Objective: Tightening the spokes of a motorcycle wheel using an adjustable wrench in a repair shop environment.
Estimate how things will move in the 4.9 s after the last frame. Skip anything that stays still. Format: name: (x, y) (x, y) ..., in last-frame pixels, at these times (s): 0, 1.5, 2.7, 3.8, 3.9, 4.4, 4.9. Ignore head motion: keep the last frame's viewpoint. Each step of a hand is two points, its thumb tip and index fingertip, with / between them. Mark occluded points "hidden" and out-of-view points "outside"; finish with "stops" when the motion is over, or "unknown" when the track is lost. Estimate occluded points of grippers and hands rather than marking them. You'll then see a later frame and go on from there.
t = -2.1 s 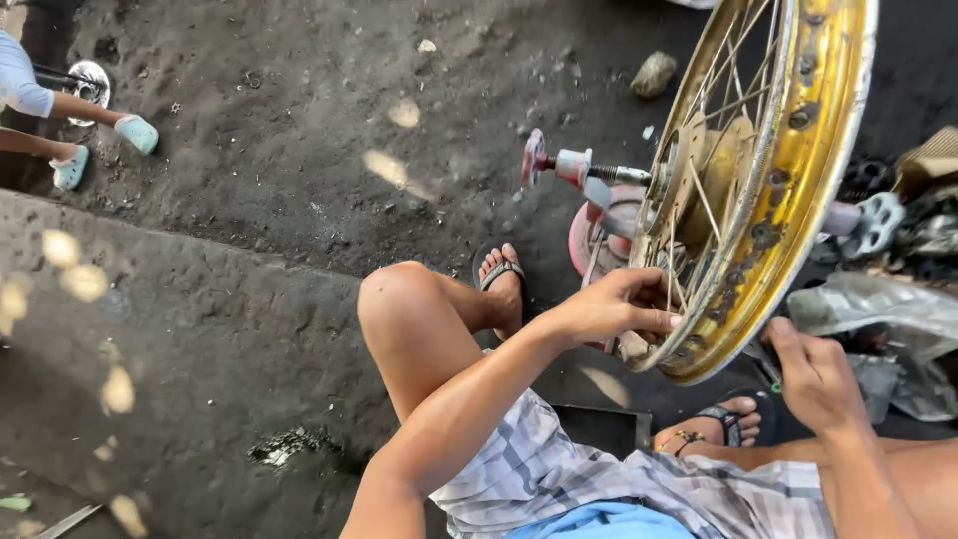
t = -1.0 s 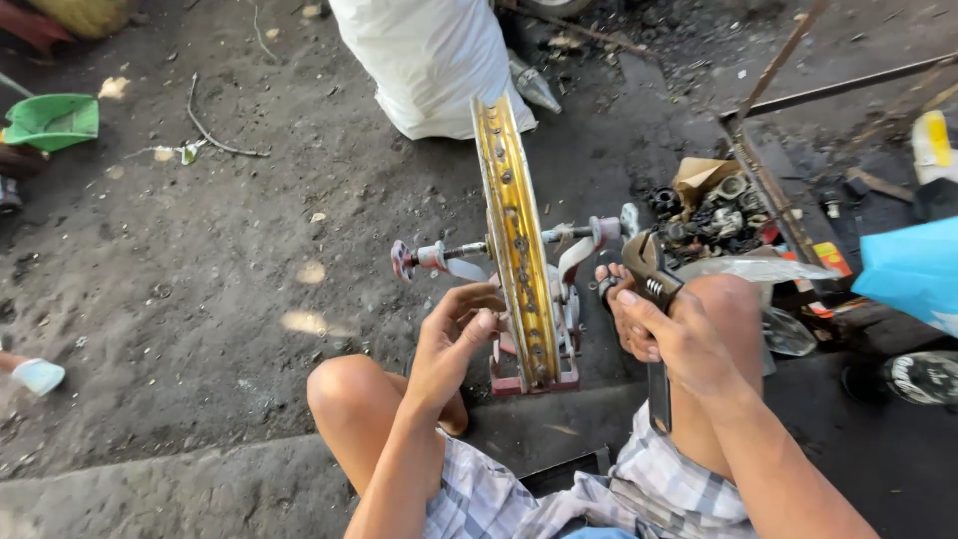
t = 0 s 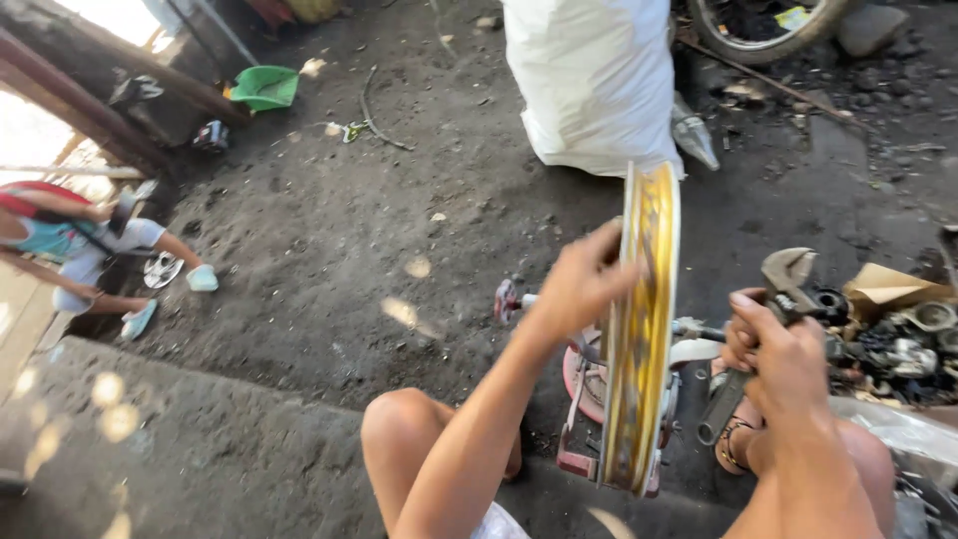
gold-rimmed spoked motorcycle wheel: (641, 326) (645, 306) (639, 326) (636, 332) (635, 331) (631, 343) (629, 332)
adjustable wrench: (763, 332) (760, 338) (756, 343) (746, 345) (748, 345) (753, 347) (756, 348)
left hand: (645, 263)/(649, 233) (594, 271)/(582, 214) (598, 346)/(629, 348) (602, 354)/(600, 349) (596, 359)/(588, 353) (595, 502)/(590, 484) (600, 485)/(599, 472)
right hand: (737, 297)/(743, 308) (738, 300)/(748, 309) (729, 303)/(733, 311) (717, 309)/(719, 313) (718, 309)/(720, 313) (726, 311)/(728, 316) (732, 310)/(733, 315)

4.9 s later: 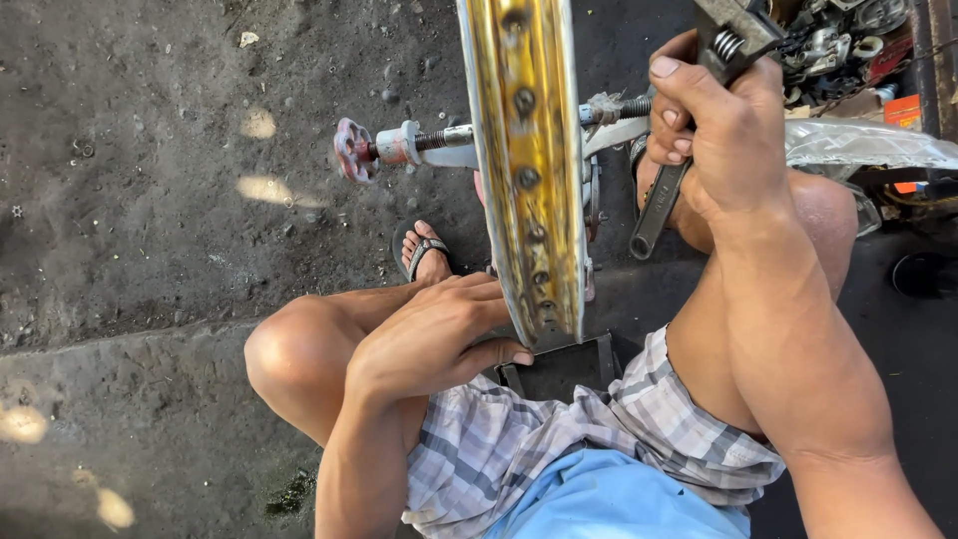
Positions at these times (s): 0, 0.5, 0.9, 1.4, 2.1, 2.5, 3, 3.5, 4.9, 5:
gold-rimmed spoked motorcycle wheel: (525, 147) (528, 149) (546, 146) (558, 146) (551, 149) (565, 142) stops
adjustable wrench: (698, 112) (691, 109) (699, 111) (682, 94) (646, 150) (689, 132) (688, 110) (681, 108) stops
left hand: (533, 360)/(529, 337) (539, 334)/(550, 289) (550, 368)/(549, 333) (494, 261)/(490, 190) (484, 221)/(469, 155) (514, 259)/(561, 219) (456, 233)/(472, 174) (515, 232)/(534, 166) (513, 237)/(496, 152) (493, 261)/(529, 178)
right hand: (661, 63)/(663, 70) (655, 59)/(655, 71) (662, 68)/(663, 76) (641, 83)/(636, 59) (600, 173)/(592, 184) (681, 89)/(656, 112) (651, 96)/(657, 116) (649, 88)/(648, 121) (650, 82)/(646, 98) (648, 82)/(646, 102)

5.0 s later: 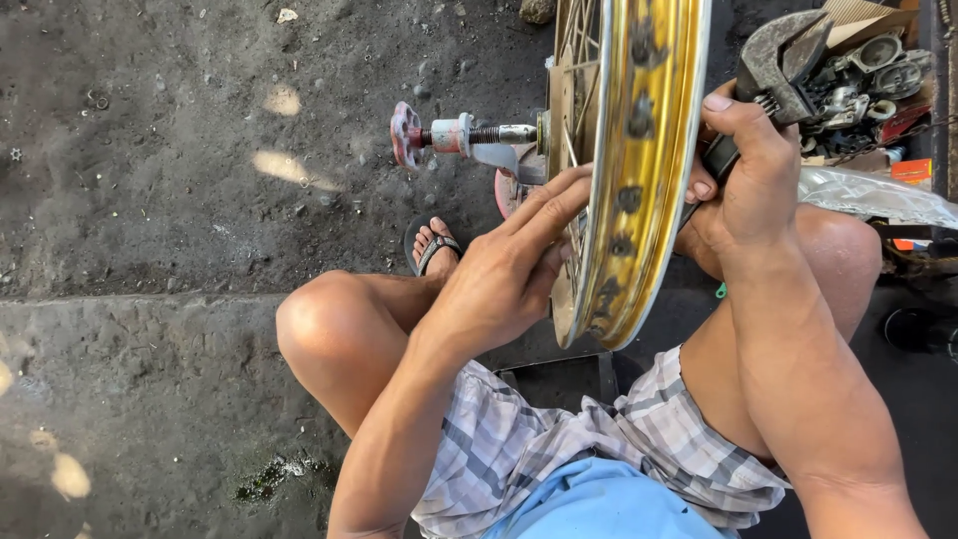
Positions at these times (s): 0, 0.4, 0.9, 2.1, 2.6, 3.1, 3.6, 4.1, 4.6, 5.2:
gold-rimmed spoked motorcycle wheel: (626, 150) (626, 145) (621, 148) (610, 146) (610, 146) (610, 146) (626, 179) (623, 129) (608, 136) (608, 135)
adjustable wrench: (745, 126) (742, 126) (754, 124) (728, 73) (733, 71) (724, 80) (720, 83) (740, 78) (729, 84) (719, 91)
left hand: (541, 256)/(595, 178) (526, 313)/(566, 305) (472, 197)/(487, 154) (528, 276)/(528, 271) (530, 298)/(528, 288) (530, 310)/(527, 303) (649, 135)/(586, 156) (497, 392)/(500, 400) (476, 312)/(478, 299) (517, 326)/(516, 315)
right hand: (714, 103)/(708, 122) (711, 101)/(706, 124) (724, 101)/(719, 115) (693, 60)/(700, 99) (698, 62)/(704, 94) (693, 72)/(712, 118) (696, 72)/(704, 109) (710, 66)/(725, 104) (698, 75)/(697, 99) (696, 81)/(698, 115)

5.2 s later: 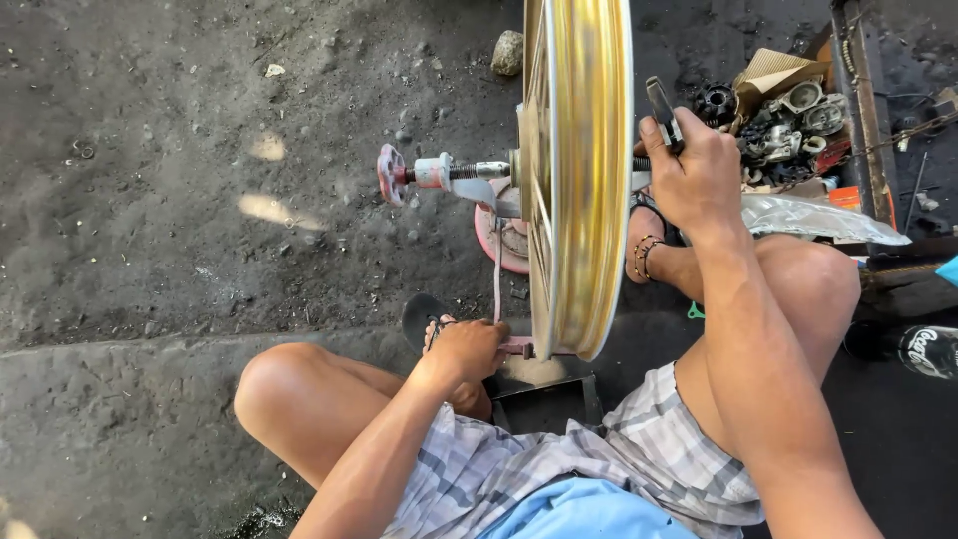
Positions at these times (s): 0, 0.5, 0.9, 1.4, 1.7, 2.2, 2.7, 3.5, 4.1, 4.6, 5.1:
adjustable wrench: (668, 129) (665, 120) (658, 122) (660, 122) (657, 130) (658, 135) (683, 121) (794, 156) (790, 192) (773, 219) (811, 220)
left hand: (502, 352)/(501, 342) (510, 343)/(509, 328) (541, 312)/(545, 269) (606, 391)/(576, 320) (595, 354)/(578, 363) (591, 355)/(570, 368) (590, 363)/(573, 333) (581, 78)/(553, 118) (557, 351)/(560, 344) (523, 307)/(527, 295) (535, 347)/(538, 325)
right hand: (648, 121)/(653, 150) (637, 116)/(649, 146) (635, 119)/(648, 146) (643, 117)/(660, 148) (636, 128)/(651, 146) (639, 131)/(652, 148) (657, 114)/(656, 133) (810, 84)/(756, 111) (795, 124)/(751, 150) (782, 158)/(732, 184) (840, 158)/(781, 177)

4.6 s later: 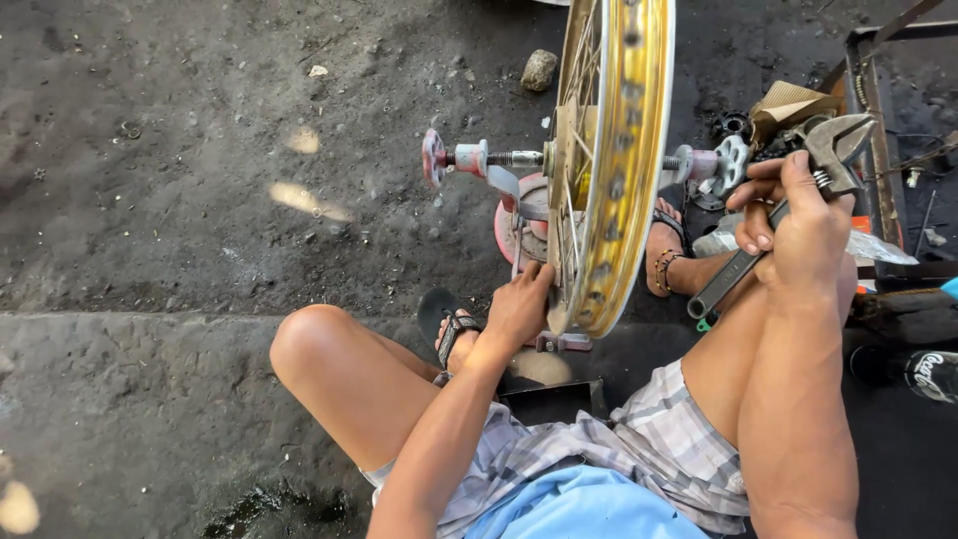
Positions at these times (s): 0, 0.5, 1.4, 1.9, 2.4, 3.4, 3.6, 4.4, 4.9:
gold-rimmed spoked motorcycle wheel: (611, 162) (610, 163) (613, 157) (612, 153) (613, 152) (618, 143) (609, 163) (608, 165) (600, 170)
adjustable wrench: (786, 210) (821, 210) (815, 213) (809, 211) (806, 210) (792, 206) stops
left hand: (540, 297)/(545, 284) (551, 330)/(556, 310) (558, 329)/(551, 330) (558, 329)/(551, 328) (555, 342)/(553, 324) (572, 317)/(569, 305) (512, 350)/(536, 327) (515, 298)/(496, 306) (521, 294)/(515, 321)
right hand: (796, 153)/(749, 177) (850, 152)/(795, 170) (840, 153)/(790, 172) (825, 151)/(778, 173) (826, 155)/(776, 175) (801, 153)/(753, 178) (801, 152)/(758, 178) (810, 154)/(766, 180) (806, 154)/(763, 188)

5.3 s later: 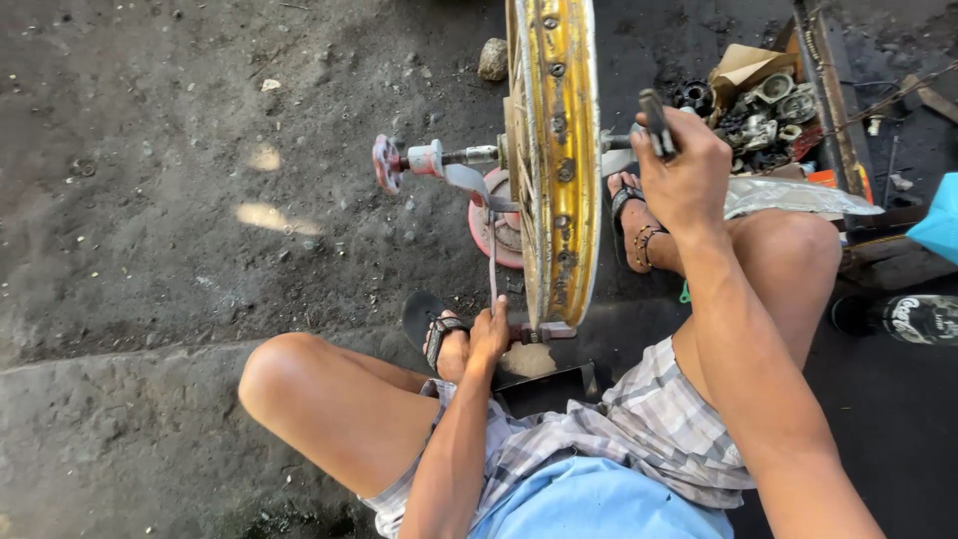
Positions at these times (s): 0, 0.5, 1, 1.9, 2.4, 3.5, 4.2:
adjustable wrench: (659, 132) (645, 131) (643, 129) (662, 120) (658, 112) (645, 130) (640, 142)
left hand: (501, 296)/(498, 314) (489, 278)/(493, 294) (503, 287)/(495, 275) (587, 330)/(547, 240) (604, 298)/(575, 257) (591, 308)/(568, 286) (587, 314)/(566, 289)
right hand: (640, 135)/(639, 121) (634, 138)/(624, 129) (633, 136)/(626, 121) (641, 131)/(630, 122) (637, 125)/(626, 120) (629, 124)/(621, 128) (628, 123)/(619, 117)

